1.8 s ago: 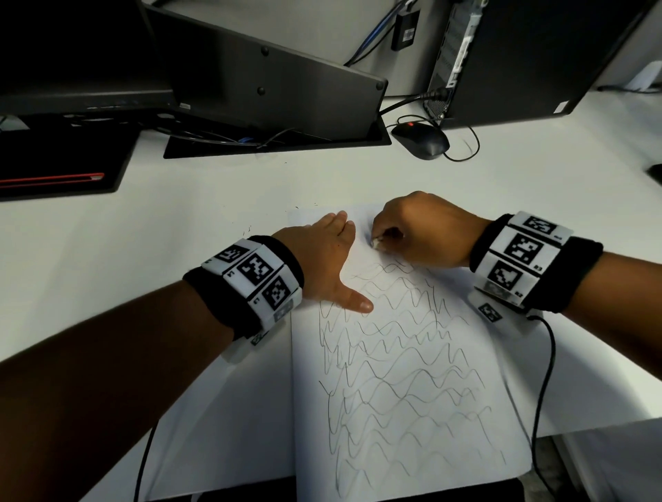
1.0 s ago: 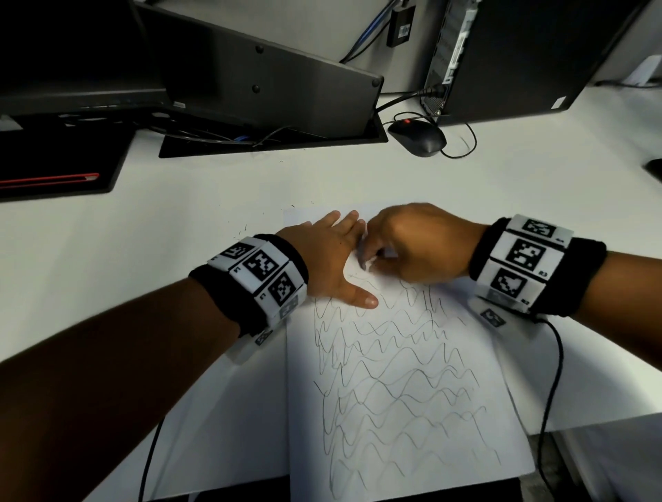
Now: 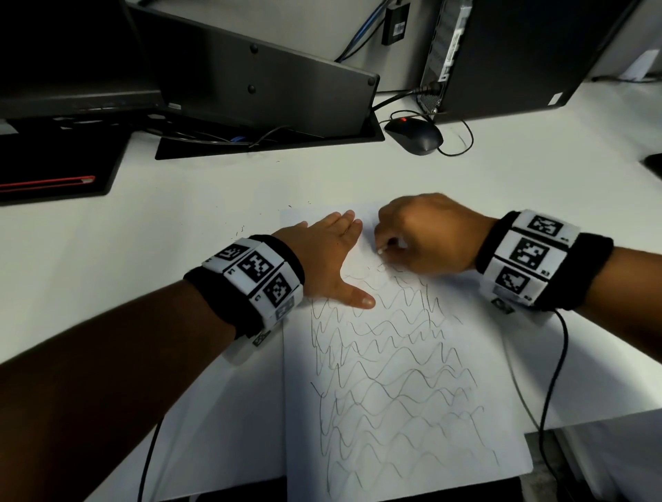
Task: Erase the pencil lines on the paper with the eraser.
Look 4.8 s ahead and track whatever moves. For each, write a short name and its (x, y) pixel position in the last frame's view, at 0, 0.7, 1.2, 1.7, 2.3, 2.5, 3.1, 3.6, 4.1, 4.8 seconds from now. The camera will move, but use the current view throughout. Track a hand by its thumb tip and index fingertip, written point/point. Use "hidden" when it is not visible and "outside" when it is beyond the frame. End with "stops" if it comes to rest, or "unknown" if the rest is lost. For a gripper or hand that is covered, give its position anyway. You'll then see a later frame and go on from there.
small white eraser: (381, 250) (395, 234) (393, 244) (382, 266) (388, 266) (391, 256) (399, 243) (390, 273) (400, 252) (402, 271)
left hand: (373, 300)/(359, 218) (381, 295)/(363, 221) (391, 298)/(382, 217) (390, 299)/(382, 220) (389, 299)/(380, 216) (390, 297)/(380, 215) (407, 299)/(399, 226) (405, 299)/(394, 251) (404, 299)/(397, 224) (403, 299)/(396, 220)
right hand: (387, 251)/(375, 254) (400, 239)/(392, 238) (400, 251)/(392, 254) (390, 266)/(383, 272) (396, 267)/(387, 271) (399, 256)/(394, 260) (403, 251)/(393, 249) (400, 274)/(386, 278) (411, 253)/(396, 257) (413, 266)/(399, 272)

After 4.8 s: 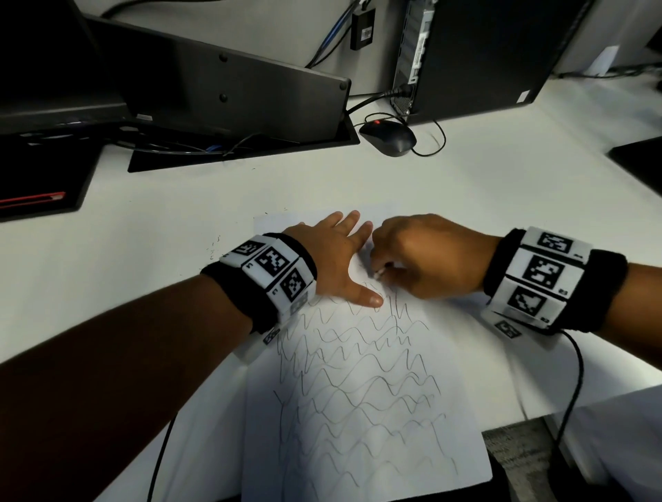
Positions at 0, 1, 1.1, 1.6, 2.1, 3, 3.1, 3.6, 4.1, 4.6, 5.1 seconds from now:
small white eraser: (379, 273) (388, 246) (388, 254) (392, 260) (393, 274) (378, 274) (395, 228) stops
left hand: (381, 301)/(372, 222) (390, 297)/(386, 227) (388, 296)/(385, 228) (387, 298)/(385, 229) (387, 296)/(383, 228) (386, 298)/(381, 229) (385, 298)/(375, 223) (442, 347)/(416, 262) (425, 357)/(390, 260) (395, 360)/(358, 265) (367, 331)/(330, 253)
right hand: (389, 268)/(376, 273) (400, 252)/(385, 256) (400, 256)/(384, 260) (400, 262)/(386, 269) (401, 269)/(386, 276) (388, 267)/(375, 272) (401, 234)/(398, 236) (399, 240)/(408, 234) stops

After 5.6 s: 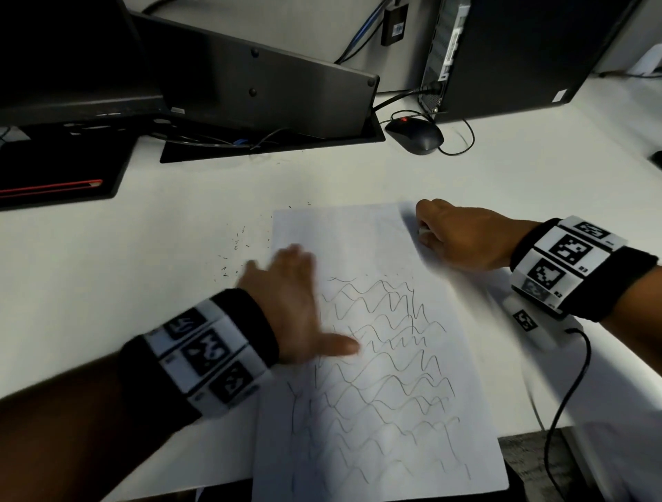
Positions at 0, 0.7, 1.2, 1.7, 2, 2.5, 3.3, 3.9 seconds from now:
small white eraser: (422, 229) (422, 229) (389, 221) (333, 256) (331, 251) (333, 268) (337, 277) (342, 271)
left hand: (361, 343)/(312, 260) (344, 321)/(321, 243) (335, 311)/(312, 233) (347, 307)/(336, 230) (347, 307)/(337, 229) (345, 309)/(334, 231) (344, 310)/(331, 227) (343, 310)/(329, 224)
right hand: (424, 240)/(434, 234) (424, 240)/(432, 232) (398, 230)/(397, 228) (335, 263)/(327, 263) (335, 258)/(329, 260) (332, 273)/(325, 273) (339, 278)/(332, 277) (345, 277)/(339, 276)

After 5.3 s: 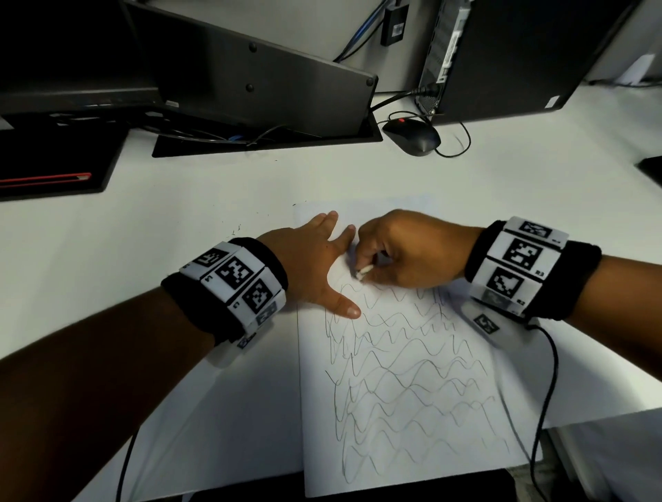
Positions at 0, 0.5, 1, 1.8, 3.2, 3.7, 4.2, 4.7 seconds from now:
small white eraser: (364, 271) (369, 255) (374, 249) (380, 258) (390, 264) (393, 283) (403, 265) (411, 259)
left hand: (357, 312)/(354, 227) (357, 313)/(353, 225) (355, 313)/(350, 224) (351, 313)/(348, 225) (377, 319)/(375, 232) stops
right hand: (364, 274)/(357, 274) (370, 261)/(362, 263) (375, 259)/(366, 259) (382, 264)/(372, 264) (391, 270)/(384, 271) (397, 286)/(391, 283) (406, 273)/(400, 275) (413, 273)/(405, 274)

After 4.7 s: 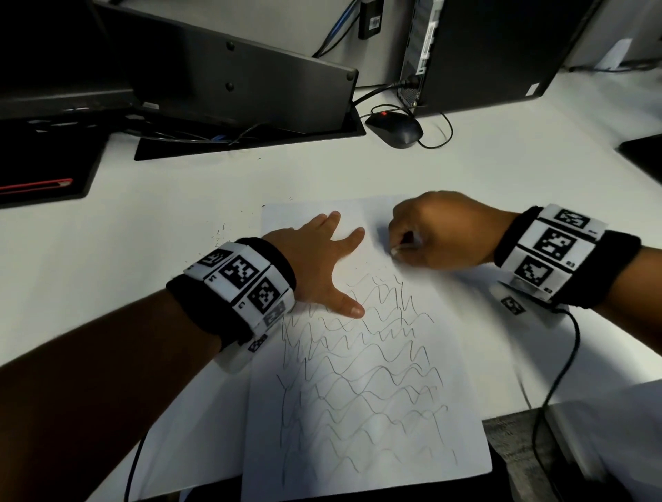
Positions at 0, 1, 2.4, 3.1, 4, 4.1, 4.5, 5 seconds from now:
small white eraser: (395, 250) (396, 258) (379, 218) (379, 216) (378, 218) (378, 218) (377, 219) (362, 240)
left hand: (361, 313)/(361, 227) (360, 312)/(359, 227) (358, 316)/(354, 232) (330, 314)/(253, 316) (323, 327)/(249, 313) (350, 315)/(299, 260) (337, 332)/(268, 282) (355, 327)/(340, 241)
right hand: (397, 264)/(390, 265) (399, 258)/(396, 261) (380, 224)/(384, 225) (383, 220)/(390, 224) (384, 223)/(391, 228) (383, 224)/(389, 228) (383, 224)/(389, 228) (366, 243)/(365, 244)

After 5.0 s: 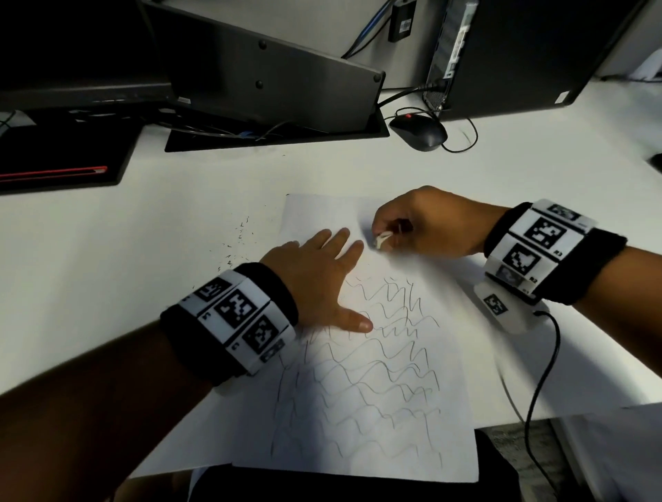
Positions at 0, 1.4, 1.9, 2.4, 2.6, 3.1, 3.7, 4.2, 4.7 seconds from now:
small white eraser: (383, 239) (386, 225) (405, 223) (346, 245) (340, 249) (341, 249) (345, 272) (359, 243) (351, 283)
left hand: (372, 323)/(360, 239) (363, 340)/(315, 289) (319, 306)/(279, 242) (346, 311)/(334, 243) (342, 304)/(334, 237) (353, 309)/(344, 228) (350, 311)/(340, 225) stops
right hand: (386, 242)/(385, 243) (385, 231)/(393, 233) (406, 229)/(416, 231) (350, 250)/(349, 248) (342, 255)/(336, 254) (341, 257)/(334, 254) (350, 274)/(343, 276) (359, 249)/(357, 252) (356, 285)/(351, 287)

